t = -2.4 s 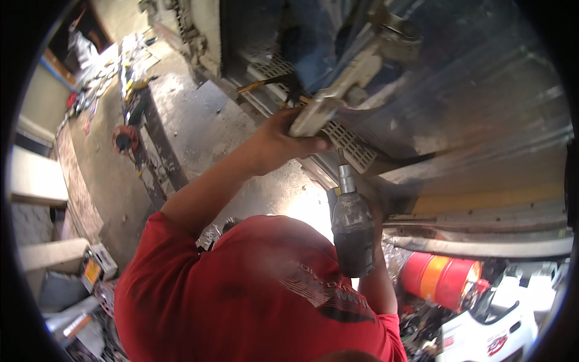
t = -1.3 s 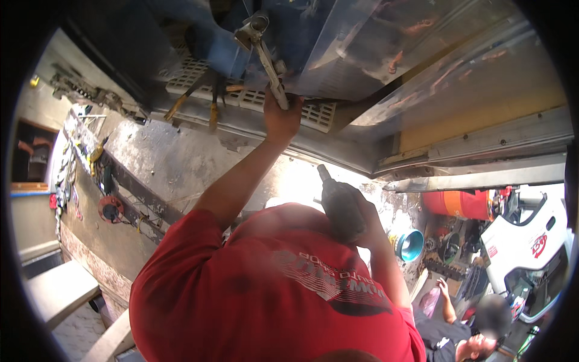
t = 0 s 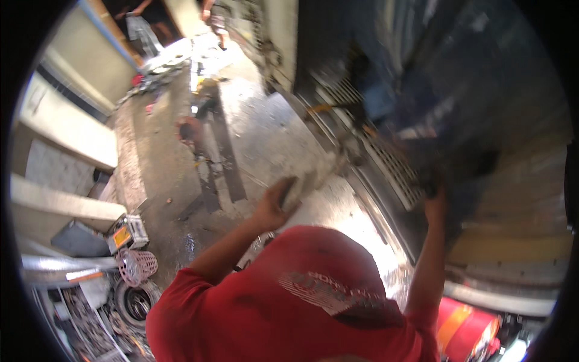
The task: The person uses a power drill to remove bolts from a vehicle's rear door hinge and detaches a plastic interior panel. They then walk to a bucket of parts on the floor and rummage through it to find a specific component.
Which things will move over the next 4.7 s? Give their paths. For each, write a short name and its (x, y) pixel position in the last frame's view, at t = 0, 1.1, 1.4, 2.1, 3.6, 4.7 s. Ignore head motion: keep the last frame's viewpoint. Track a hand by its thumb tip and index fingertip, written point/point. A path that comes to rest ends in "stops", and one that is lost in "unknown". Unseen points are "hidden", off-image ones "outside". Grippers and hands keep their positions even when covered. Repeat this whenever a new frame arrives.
off-white metal door hinge: (317, 174) (353, 228) (357, 238) (368, 269) (364, 123) (367, 102)
left hand: (296, 203)/(293, 179) (335, 244)/(323, 242) (337, 248)/(320, 239) (376, 291)/(383, 273) (243, 8)/(232, 19) outside
right hand: (428, 192)/(437, 180) (378, 247)/(386, 236) (363, 249)/(363, 242) (368, 263)/(359, 261) (382, 148)/(373, 152) (382, 126)/(375, 134)

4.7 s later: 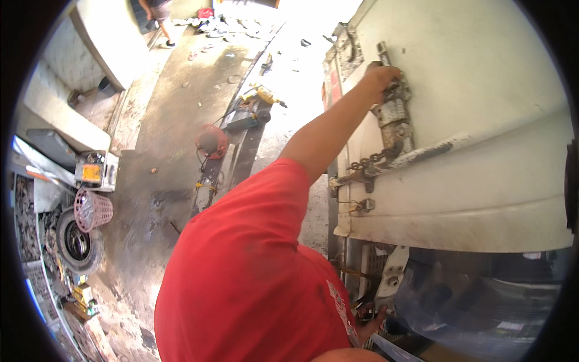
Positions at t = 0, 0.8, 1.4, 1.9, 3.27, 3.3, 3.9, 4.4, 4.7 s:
off-white metal door hinge: (392, 276) (383, 266) (384, 256) (381, 248) (376, 233) (377, 232) (383, 228) (386, 230) (393, 231)
white truck rear door: (457, 118) (457, 118) (457, 118) (446, 134) (183, 38) (185, 39) (195, 25) (208, 10) outside
left hand: (398, 76)/(394, 73) (391, 38)/(391, 45) (434, 24)/(420, 20) (345, 117)/(328, 152) (103, 122)/(90, 128) (101, 120)/(90, 126) (87, 99)/(82, 102) (194, 37)/(129, 30) (193, 15)/(117, 35)
right hand: (385, 308)/(375, 305) (384, 291)/(376, 290) (387, 279)/(379, 277) (384, 269)/(379, 268) (385, 258)/(382, 257) (385, 259)/(382, 258) (387, 248)/(381, 246) (363, 262)/(361, 262) (353, 237)/(358, 232)

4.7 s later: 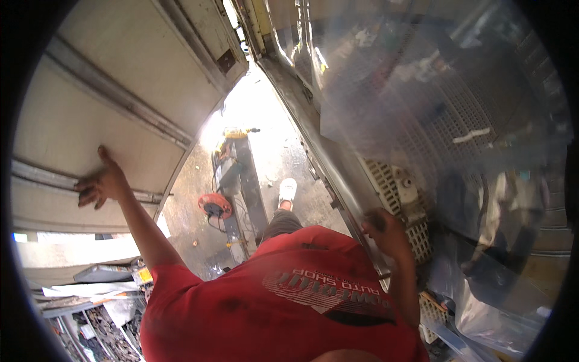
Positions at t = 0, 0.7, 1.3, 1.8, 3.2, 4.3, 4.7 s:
white truck rear door: (113, 113) (135, 72) (140, 53) (145, 52) (167, 43) (176, 37) (172, 42)
left hand: (104, 144)/(77, 192) (88, 134)/(76, 152) (131, 105)/(127, 122) (131, 102)/(128, 116) (149, 70)/(149, 73) (180, 58)/(191, 56) (181, 56)/(192, 55)
right hand: (363, 225)/(368, 215) (314, 95)/(326, 75) (334, 95)/(345, 77) (325, 83)/(335, 67) (316, 79)/(327, 65) (318, 78)/(332, 66) (317, 77)/(332, 67)

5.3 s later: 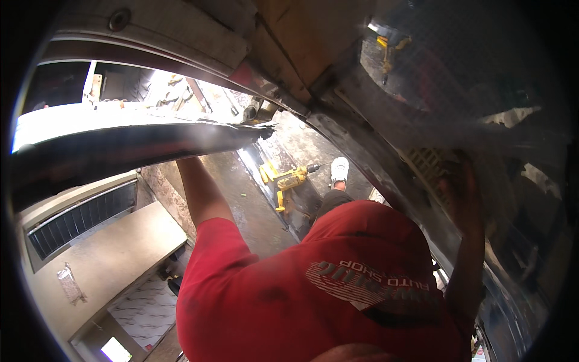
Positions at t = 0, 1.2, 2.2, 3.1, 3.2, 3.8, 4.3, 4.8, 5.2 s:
white truck rear door: (118, 147) (106, 129) (93, 132) (137, 147) stops
left hand: (155, 131)/(172, 114) (183, 122)/(203, 114) (195, 124)/(218, 119) (262, 149)/(261, 153) (274, 157)/(270, 159) (306, 195)/(304, 187) (419, 151)/(425, 108) (399, 175)/(396, 159) (408, 168)/(398, 156)
right hand: (441, 181)/(454, 149) (444, 182)/(452, 159) (446, 181)/(456, 153) (457, 170)/(470, 146) (459, 171)/(472, 148) (468, 185)/(474, 165) (450, 171)/(453, 154) (448, 162)/(451, 152) (433, 203)/(431, 193)

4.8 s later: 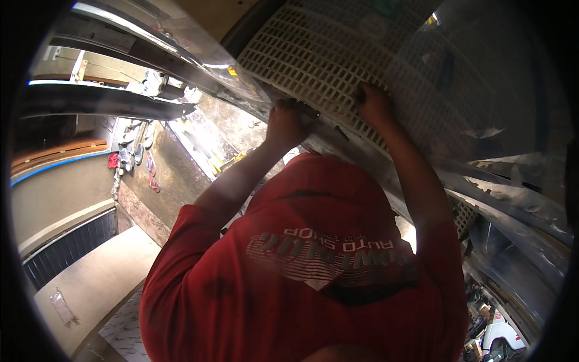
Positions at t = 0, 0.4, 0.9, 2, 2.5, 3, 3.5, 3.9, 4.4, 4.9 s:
small metal wrench: (343, 133) (343, 133) (342, 135) hidden hidden hidden (313, 161) (321, 156) (386, 220) (439, 264)
left hand: (311, 123)/(304, 109) (318, 114)/(306, 106) (309, 108)/(303, 106) (293, 141)/(294, 140) (342, 184)/(343, 179) (354, 190)/(356, 182) (300, 132)/(300, 120) (266, 86)/(259, 83) (314, 162)/(322, 159) (439, 252)/(430, 252)
right hand: (358, 98)/(360, 89) (353, 138)/(349, 130) (350, 150)/(349, 142) (341, 152)/(348, 146) (392, 195)/(389, 187) (374, 199)/(365, 183) (324, 181)/(319, 166) (327, 171)/(336, 150) (377, 218)/(372, 209) (428, 267)/(432, 257)

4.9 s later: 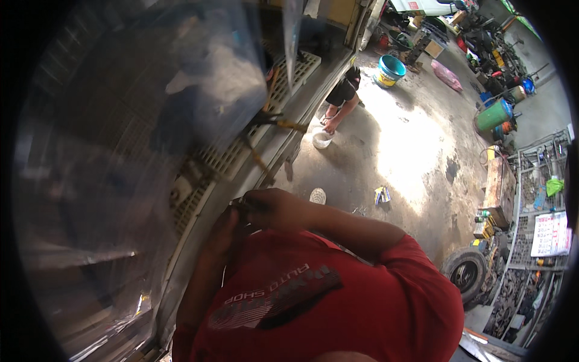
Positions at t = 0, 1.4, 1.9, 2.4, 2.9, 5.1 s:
black cordless impact driver: hidden (297, 58) (297, 58) (297, 58) (300, 58) (362, 67)
small metal wrench: (242, 205) (361, 72) (363, 79) (365, 86) (366, 92) hidden
left hand: (231, 207)/(251, 202) (289, 82)/(283, 78) (295, 70)/(287, 71) (329, 69)/(325, 68) (325, 75)/(324, 69) (317, 137)/(282, 168)
right hand: (251, 218)/(247, 207) (355, 64)/(352, 66) (326, 60)/(323, 53) (331, 57)/(329, 47) (365, 93)/(360, 88) (377, 80)/(364, 74)

